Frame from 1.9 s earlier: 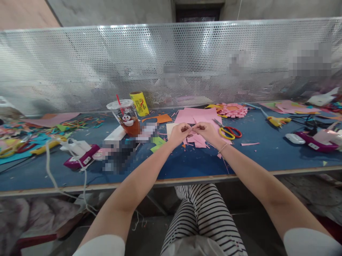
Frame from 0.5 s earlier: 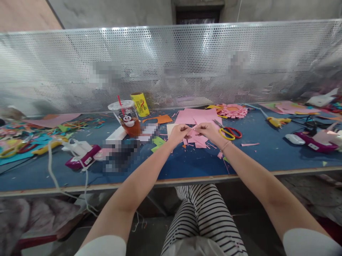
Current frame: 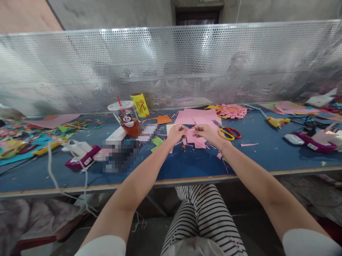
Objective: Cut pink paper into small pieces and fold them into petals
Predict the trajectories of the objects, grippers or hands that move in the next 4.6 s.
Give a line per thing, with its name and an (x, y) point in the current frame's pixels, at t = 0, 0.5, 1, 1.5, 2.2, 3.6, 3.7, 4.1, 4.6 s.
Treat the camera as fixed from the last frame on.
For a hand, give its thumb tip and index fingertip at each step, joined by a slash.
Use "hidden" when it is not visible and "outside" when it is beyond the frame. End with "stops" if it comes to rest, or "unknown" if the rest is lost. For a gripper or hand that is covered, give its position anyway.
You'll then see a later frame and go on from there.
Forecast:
right hand: (193, 133)/(192, 131) (194, 131)/(193, 129) (194, 128)/(192, 128) (196, 132)/(194, 126) (196, 129)/(195, 124) (198, 125)/(195, 128) (196, 126)/(194, 128) (197, 126)/(193, 124) (199, 129)/(194, 121)

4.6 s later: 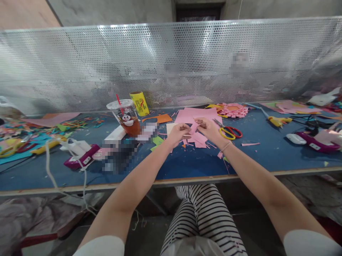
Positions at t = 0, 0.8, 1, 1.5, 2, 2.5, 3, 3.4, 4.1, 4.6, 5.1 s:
left hand: (192, 130)/(189, 130) (191, 130)/(190, 130) (191, 128)/(190, 128) (192, 128)/(190, 128) (192, 128)/(191, 122) (191, 127)/(189, 122) (191, 127)/(188, 121) (193, 129)/(190, 126) stops

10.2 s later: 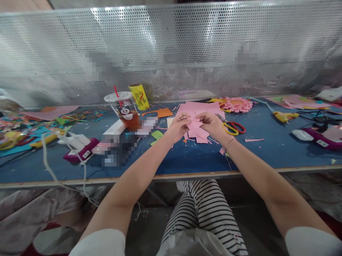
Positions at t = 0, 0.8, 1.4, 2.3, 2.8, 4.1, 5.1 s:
left hand: (192, 121)/(188, 118) (193, 122)/(189, 117) (194, 125)/(191, 120) (194, 123)/(189, 126) (196, 126)/(190, 126) (196, 126)/(192, 126) (197, 128)/(195, 127)
right hand: (198, 125)/(196, 119) (196, 125)/(195, 117) (195, 129)/(194, 120) (193, 127)/(195, 128) (193, 127)/(194, 126) (197, 125)/(197, 128) (198, 123)/(200, 129)

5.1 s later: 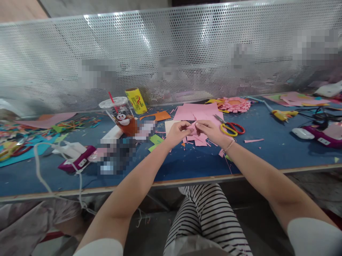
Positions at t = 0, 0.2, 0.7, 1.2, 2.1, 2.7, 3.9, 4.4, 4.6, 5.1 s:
left hand: (195, 131)/(193, 131) (196, 133)/(193, 132) (195, 132)/(192, 131) (195, 131)/(192, 131) (194, 131)/(191, 131) (196, 131)/(192, 131) (194, 129)/(191, 131) (194, 128)/(191, 130) (192, 125)/(192, 124) (193, 128)/(189, 127)

